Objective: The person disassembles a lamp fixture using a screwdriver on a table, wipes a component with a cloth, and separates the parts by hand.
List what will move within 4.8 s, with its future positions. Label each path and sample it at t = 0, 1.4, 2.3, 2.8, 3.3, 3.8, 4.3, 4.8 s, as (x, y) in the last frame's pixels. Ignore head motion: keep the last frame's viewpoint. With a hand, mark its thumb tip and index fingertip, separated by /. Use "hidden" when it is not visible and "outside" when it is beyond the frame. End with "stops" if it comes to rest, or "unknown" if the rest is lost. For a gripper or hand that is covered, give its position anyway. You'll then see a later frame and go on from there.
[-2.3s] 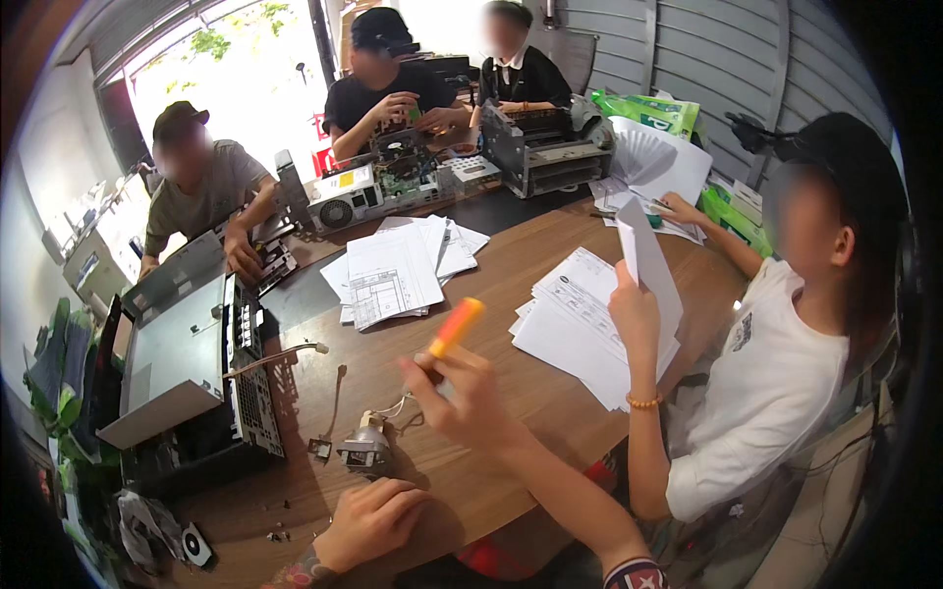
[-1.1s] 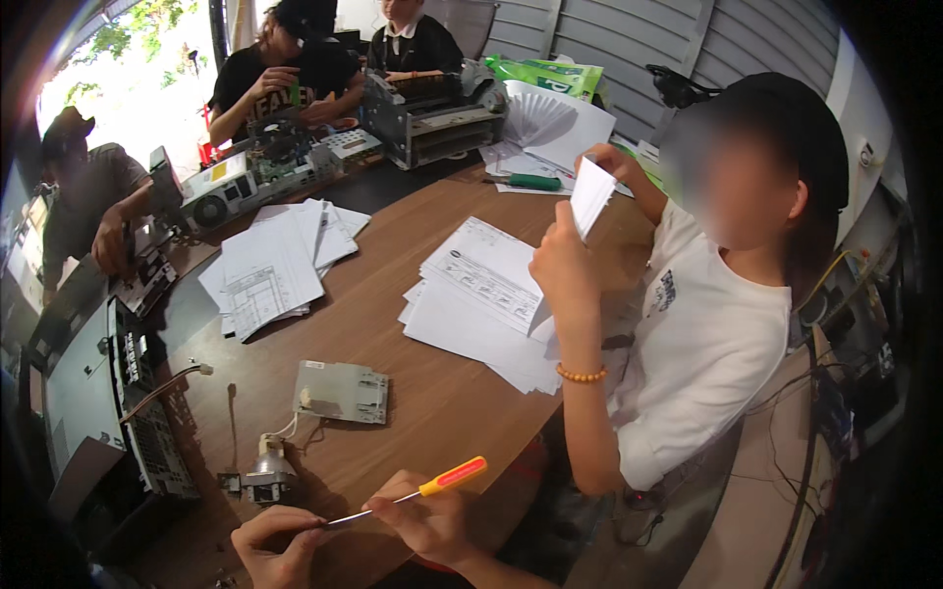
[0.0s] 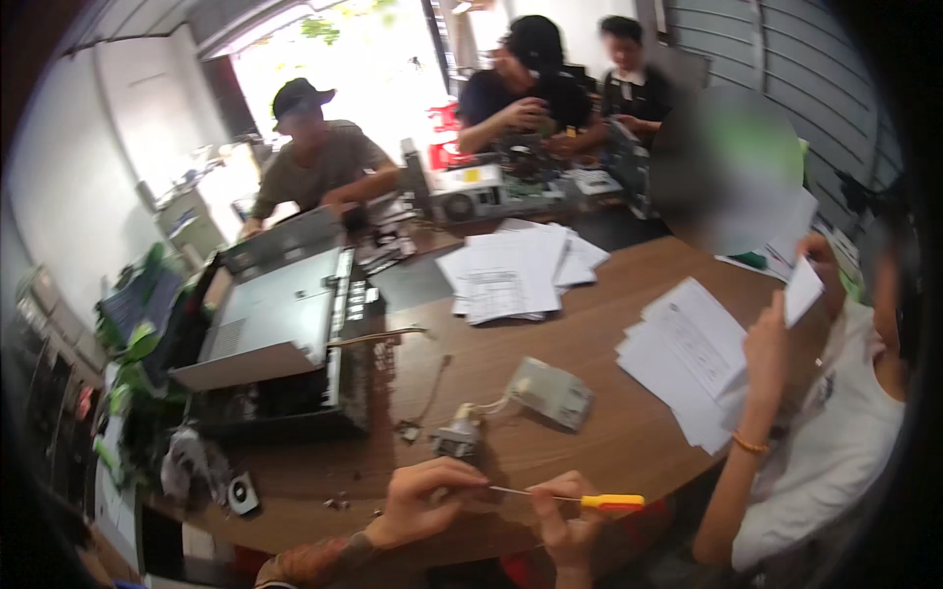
yellow and red screwdriver: (586, 502) (581, 502) (601, 489) (608, 474) (583, 492) (570, 504) stops
small cooling fan: (242, 493) (242, 493) (242, 493) (242, 493) (238, 495) (177, 479) (277, 220) (264, 207)
left hand: (469, 495)/(480, 480) (469, 510)/(489, 495) (493, 509)/(506, 486) (481, 507)/(497, 476) (257, 498)/(222, 486) (202, 493)/(170, 453) (285, 246)/(282, 205) (278, 235)/(280, 202)
right hand: (528, 495)/(528, 498) (530, 497)/(535, 503) (560, 485)/(561, 493) (560, 473)/(561, 485) (537, 487)/(540, 499) (516, 497)/(524, 506) stops

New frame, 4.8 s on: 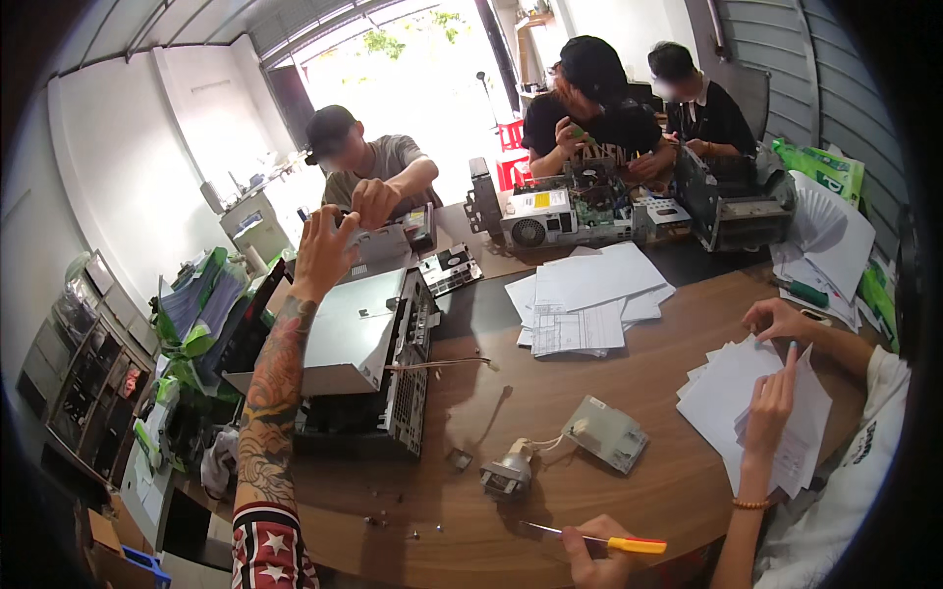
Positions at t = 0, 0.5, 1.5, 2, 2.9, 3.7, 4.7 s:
yellow and red screwdriver: (611, 542) (611, 549) (629, 552) stops
small cooling fan: (339, 221) (372, 222) hidden hidden hidden hidden hidden
small square metal bracket: (458, 458) (458, 458) (458, 458) (464, 460) (475, 464) stops
left hand: (352, 249)/(356, 217) (390, 287)/(383, 271) (464, 470)/(473, 446) (453, 460)/(464, 438) (462, 461)/(465, 451) (458, 488)/(477, 464) (480, 487)/(484, 458)
right hand: (565, 534)/(565, 541) (563, 533)/(567, 541) (585, 532)/(583, 540) (584, 531)/(584, 539) (584, 533)/(582, 543) (583, 533)/(581, 543) (572, 534)/(578, 540)

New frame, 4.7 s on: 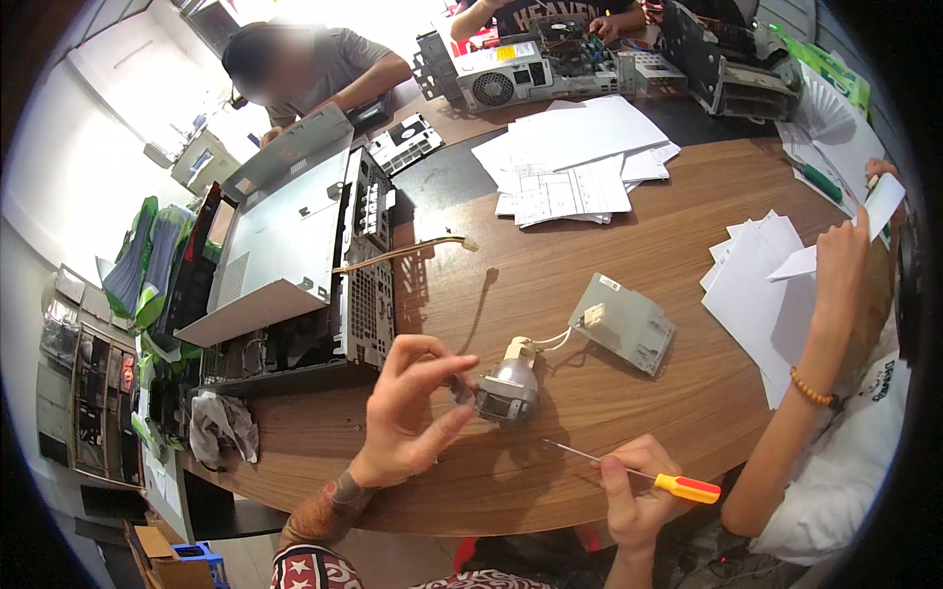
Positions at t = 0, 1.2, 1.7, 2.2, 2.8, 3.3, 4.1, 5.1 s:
left hand: (475, 412)/(473, 375) (496, 427)/(505, 387) (495, 429)/(504, 390) (497, 431)/(504, 400) (494, 429)/(505, 403) (487, 429)/(494, 413) (487, 429)/(490, 410) (467, 429)/(483, 400)

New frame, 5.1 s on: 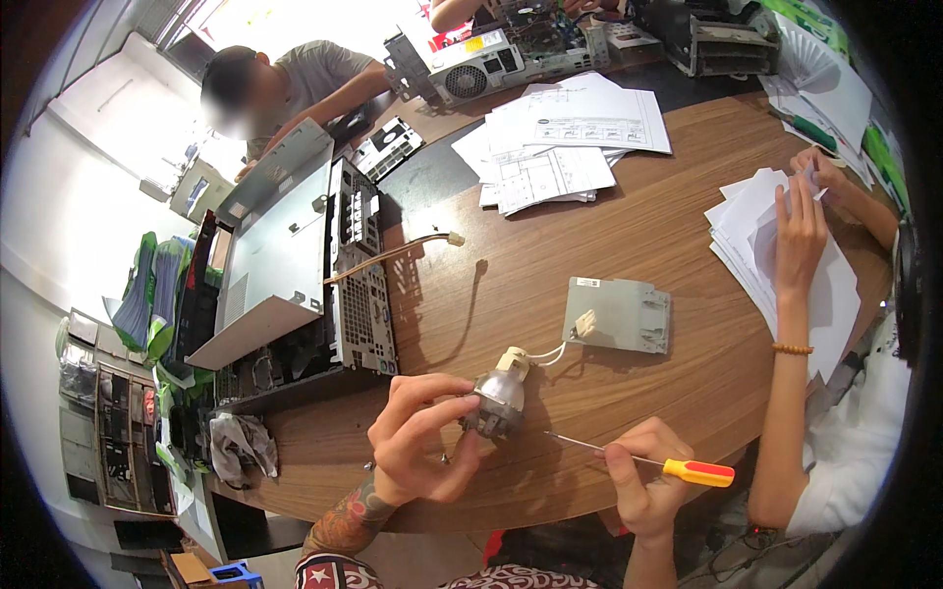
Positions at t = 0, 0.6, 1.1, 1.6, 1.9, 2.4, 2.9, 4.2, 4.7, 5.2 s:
yellow and red screwdriver: (667, 467) (667, 465) (669, 466) (668, 469) (668, 468) (669, 470) (670, 472) (675, 486) (643, 509) (630, 513)
silver projector lamp: (497, 399) (498, 405) (496, 400) (496, 400) (497, 399) (504, 397) (511, 393) (525, 407) stops
gray plate with wire connector: (617, 315) (617, 315) (617, 315) (617, 315) (617, 315) (618, 312) (619, 309) (602, 313) (594, 310) (588, 312)
left hand: (468, 428)/(477, 398) (455, 438)/(477, 409) (448, 416)/(462, 405) (454, 425)/(472, 413) (448, 432)/(471, 424) (475, 437)/(487, 425) (498, 445)/(507, 410) (523, 449)/(534, 423) stops

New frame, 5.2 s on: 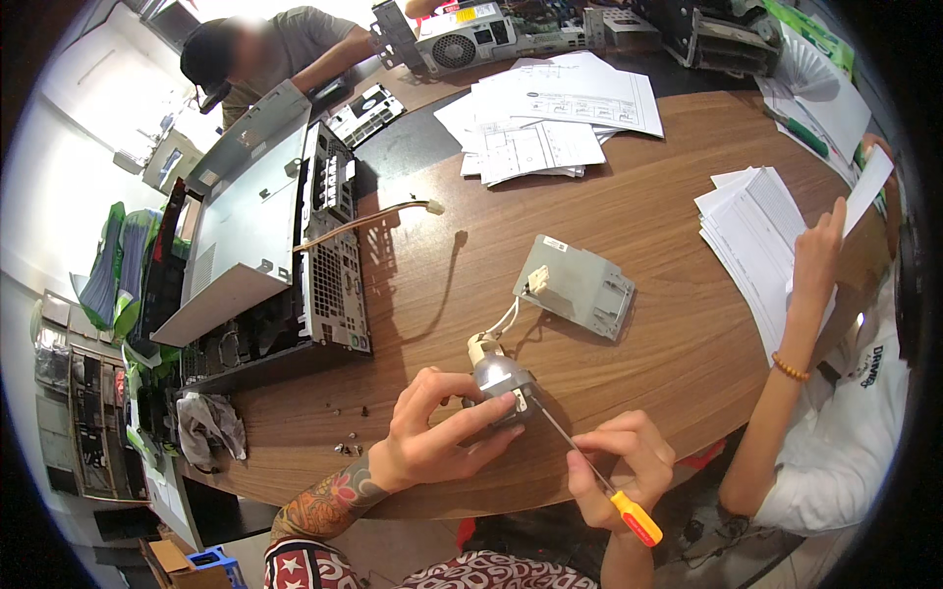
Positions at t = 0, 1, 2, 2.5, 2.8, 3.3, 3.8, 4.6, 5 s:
yellow and red screwdriver: (616, 496) (613, 497) (615, 488) (628, 478) (609, 492) (595, 499) (621, 482) (621, 486) (634, 463)
right hand: (568, 455)/(581, 440) (560, 447)/(575, 445) (563, 440)/(576, 439) (563, 434)/(579, 442) (546, 444)/(572, 451) (539, 448)/(570, 441) (560, 423)/(578, 440) (559, 424)/(580, 433) (554, 412)/(573, 434)

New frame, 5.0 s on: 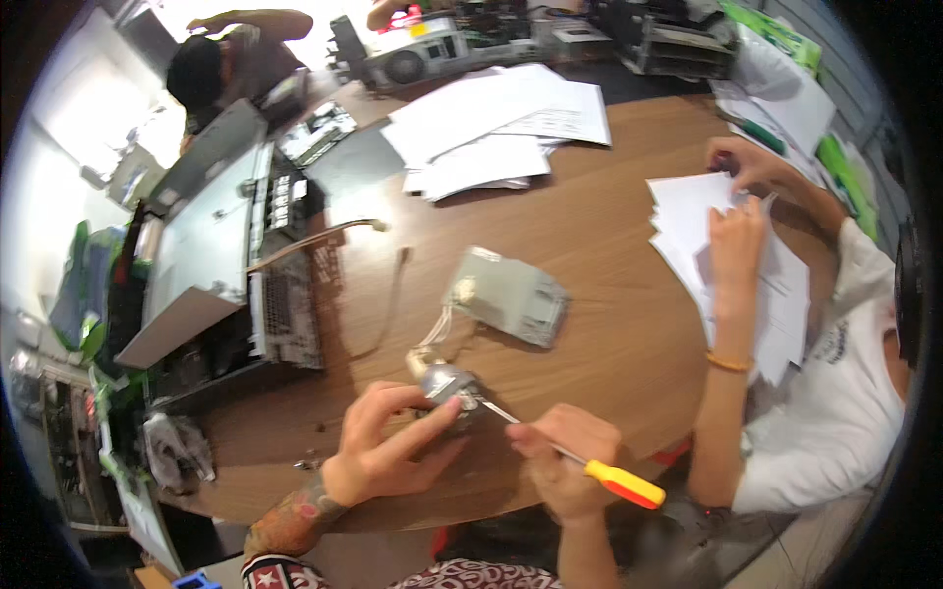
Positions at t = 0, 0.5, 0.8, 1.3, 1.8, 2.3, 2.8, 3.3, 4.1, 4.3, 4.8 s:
yellow and red screwdriver: (589, 468) (587, 473) (577, 485) (570, 495) (530, 487) (531, 482) (528, 476) (520, 482) (535, 482) (536, 492) (571, 493)
left hand: (453, 436)/(459, 401) (457, 434)/(463, 399) (458, 434)/(465, 399) (456, 436)/(461, 402) (427, 424)/(420, 403) (448, 420)/(473, 383) (436, 419)/(459, 388) (443, 418)/(459, 394) (447, 417)/(451, 392) (449, 418)/(450, 382) (470, 421)/(471, 376)
right hand: (504, 421)/(526, 442) (520, 419)/(522, 440) (514, 426)/(520, 437) (510, 434)/(520, 442) (478, 433)/(488, 436) (487, 433)/(494, 431) (478, 438)/(490, 432) (471, 439)/(484, 435) (480, 434)/(499, 440) (485, 441)/(503, 447) (503, 442)/(517, 439)

